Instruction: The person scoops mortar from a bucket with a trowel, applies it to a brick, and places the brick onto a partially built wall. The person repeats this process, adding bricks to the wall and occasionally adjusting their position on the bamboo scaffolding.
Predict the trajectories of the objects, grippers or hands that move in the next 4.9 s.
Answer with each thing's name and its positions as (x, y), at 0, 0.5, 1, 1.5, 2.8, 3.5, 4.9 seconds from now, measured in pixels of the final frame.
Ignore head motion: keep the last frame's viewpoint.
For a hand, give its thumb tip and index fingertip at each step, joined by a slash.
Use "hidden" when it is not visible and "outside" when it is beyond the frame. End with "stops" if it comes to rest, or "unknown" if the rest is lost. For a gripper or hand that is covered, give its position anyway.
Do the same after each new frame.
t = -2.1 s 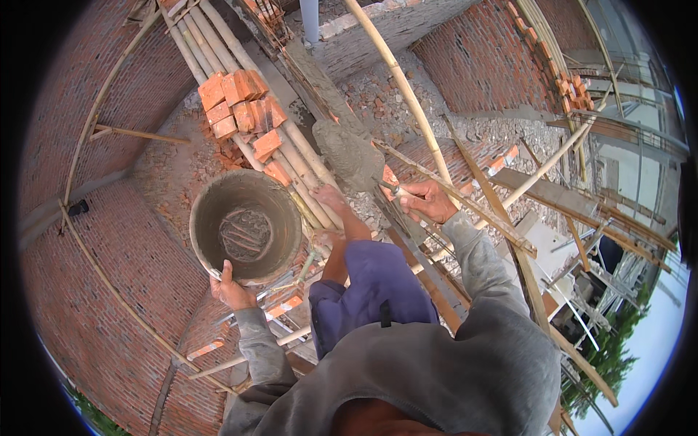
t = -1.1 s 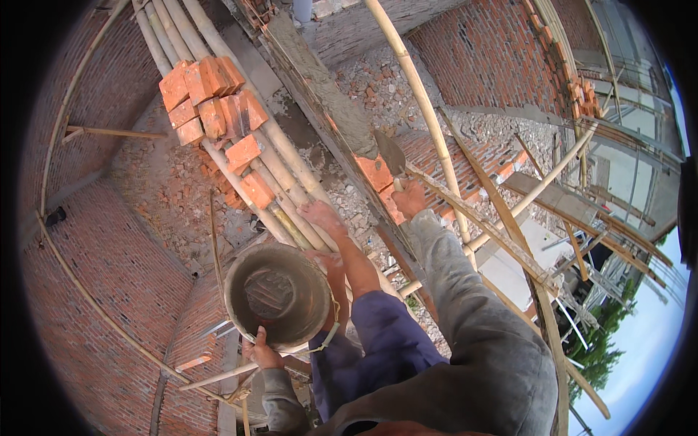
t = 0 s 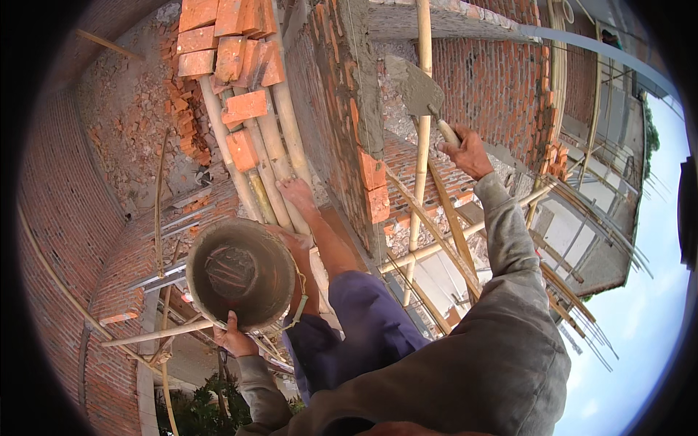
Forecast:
steel trowel with wooden handle: (425, 100) (417, 176) (360, 73) (359, 3) outside (385, 97) (398, 34)
dark gray mortar bucket: (240, 275) (249, 287) (249, 281) (249, 278) (230, 277) (251, 275) (164, 215)
left hand: (231, 314)/(223, 307) (239, 321)/(228, 313) (237, 318)/(228, 311) (239, 315)/(228, 306) (220, 319)/(207, 308) (237, 315)/(225, 302) (159, 242)/(150, 241)
right hand: (443, 142)/(444, 136) (450, 186)/(453, 182) (393, 73)/(406, 69) (390, 13)/(408, 17) (373, 12)/(379, 12) (380, 116)/(381, 117) (422, 58)/(425, 53)

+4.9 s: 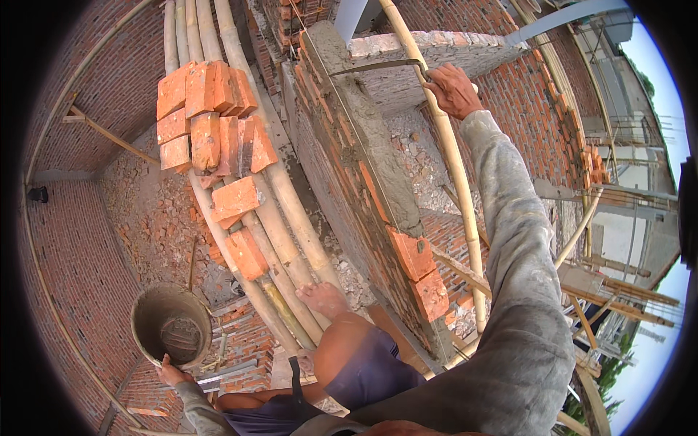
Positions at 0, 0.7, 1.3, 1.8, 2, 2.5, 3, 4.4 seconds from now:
steel trowel with wooden handle: (390, 65) (422, 55) (357, 72) (427, 215) (464, 159) (224, 270) (184, 312) hidden
dark gray mortar bucket: (171, 326) (129, 301) (71, 297) (112, 283) (117, 283) (181, 251) (189, 277) hidden
left hand: (165, 354)/(157, 351) (130, 339)/(128, 339) (80, 331)/(77, 331) (110, 318)/(106, 318) (109, 322)/(110, 318) (151, 346)/(141, 332) (184, 366)/(178, 361) outside
right hand: (428, 86)/(429, 78) (431, 94)/(435, 94) (386, 106)/(383, 103) (456, 230)/(458, 228) (482, 200)/(482, 196) (272, 266)/(263, 253) (210, 305)/(204, 293) (305, 266)/(312, 263)

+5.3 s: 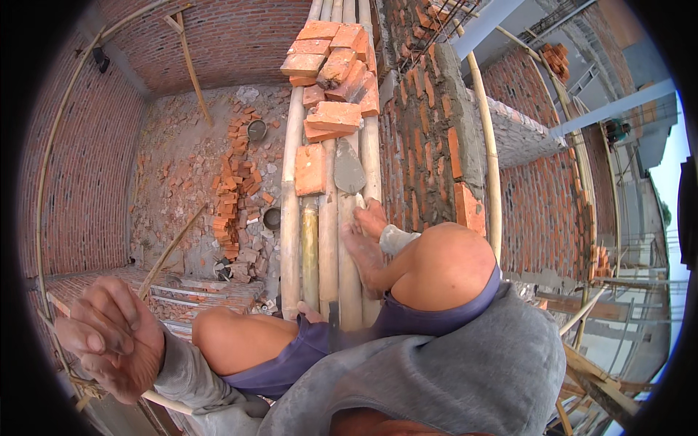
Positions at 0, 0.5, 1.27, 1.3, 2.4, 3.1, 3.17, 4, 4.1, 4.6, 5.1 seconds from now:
steel trowel with wooden handle: (350, 177) (344, 191) stops
left hand: (90, 348)/(94, 343) outside/(163, 435) (252, 288)/(239, 278) (251, 288)/(239, 279) unknown
right hand: (350, 206)/(356, 202) (367, 199)/(362, 205) (376, 215)/(371, 220) (375, 211)/(371, 216) (273, 151)/(282, 147) (320, 170)/(323, 169) (317, 171)/(319, 170) (321, 176)/(323, 173) (323, 176)/(328, 174) (338, 170)/(348, 171) (357, 164)/(360, 167)

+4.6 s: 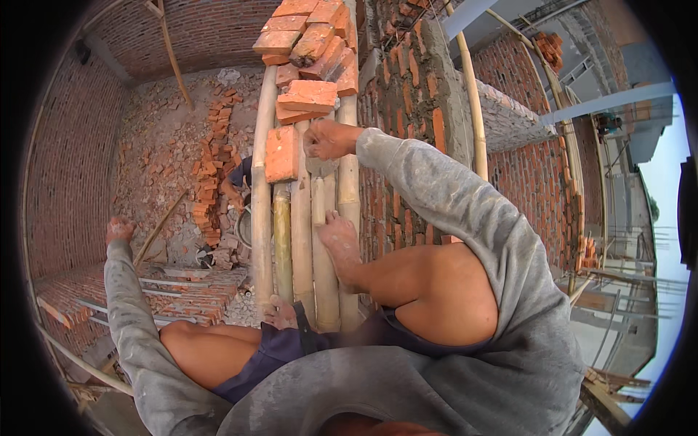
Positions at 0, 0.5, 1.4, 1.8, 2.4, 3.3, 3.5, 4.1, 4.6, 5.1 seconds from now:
steel trowel with wooden handle: (320, 174) (320, 174) (320, 174) (320, 174) (320, 148) (444, 223) (385, 213) (308, 246) stops
white mortar bucket with green handle grip: (244, 227) (244, 227) (239, 259) (210, 254) (286, 220) (305, 229) (286, 235) (274, 237) stops
left hand: (132, 224)/(125, 223) (168, 235)/(161, 229) (230, 265)/(227, 271) (187, 263)/(184, 274) (177, 278)/(178, 280) (290, 234)/(284, 236) (275, 207)/(273, 206) (245, 186)/(234, 168) (243, 187)/(242, 177) (240, 193)/(238, 182)
right hand: (310, 154)/(320, 155) (329, 147)/(333, 151) (376, 181)/(371, 178) (339, 218)/(324, 200) (315, 189)/(313, 175) (509, 246)/(504, 210) (498, 247)/(493, 217) (336, 256)/(301, 254) (326, 41)/(333, 27) (279, 53)/(283, 40)

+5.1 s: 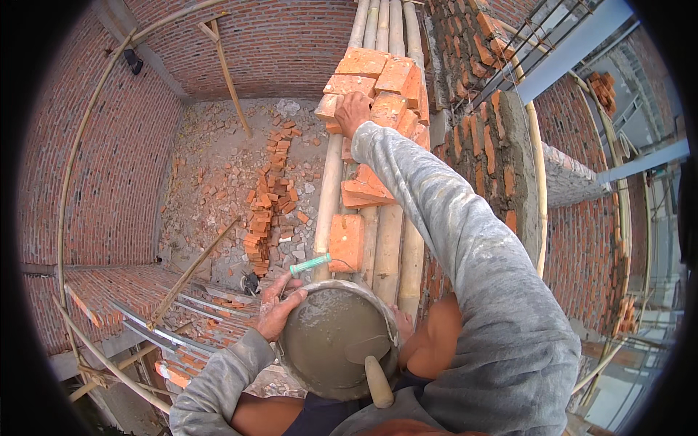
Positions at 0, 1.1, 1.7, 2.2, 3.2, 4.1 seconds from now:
orange clay brick: (336, 107) (581, 92) (529, 124) (529, 130) (535, 145) (401, 227)
left hand: (303, 294)/(299, 274) (292, 290)/(298, 269) (292, 292)/(295, 269) (291, 291)/(292, 267) (285, 280)/(275, 246) (279, 287)/(292, 275)
right hand: (344, 119)/(349, 102) (586, 100)/(581, 105) (519, 135)/(536, 149) (535, 138)/(547, 128) (532, 151)/(547, 138) (416, 240)/(412, 202)

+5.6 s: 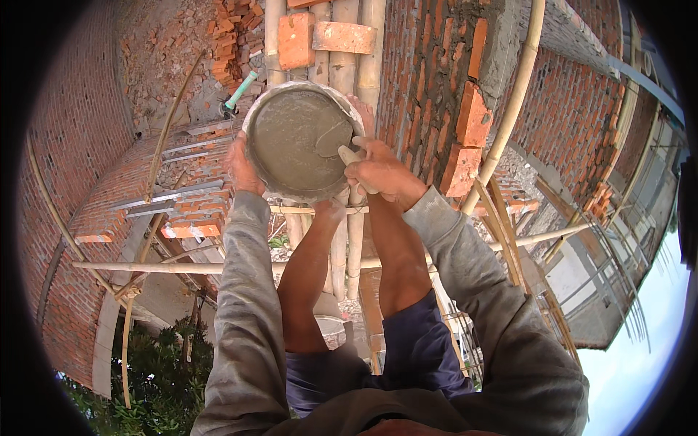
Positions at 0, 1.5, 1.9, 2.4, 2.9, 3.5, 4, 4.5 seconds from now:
steel trowel with wooden handle: (342, 148) (323, 163) (360, 170) (326, 177) (340, 124) (357, 184) (326, 168) (313, 137)
white mortar bucket with green handle grip: (304, 142) (309, 140) (308, 141) (309, 142) (306, 141) (308, 143) (291, 142) (288, 141)
left hand: (240, 132)/(252, 128) (245, 125)/(250, 128) (247, 127)/(252, 131) (243, 130)/(242, 135) (242, 130)/(237, 128) (244, 130)/(243, 130) (231, 126)/(226, 131) (228, 127)/(231, 131)
right hand: (348, 171)/(346, 158) (312, 200)/(309, 190) (358, 237)/(364, 225) (313, 226)/(314, 208) (324, 175)/(322, 166) (342, 218)/(342, 217) (326, 239)/(328, 226) (308, 216)/(304, 211)

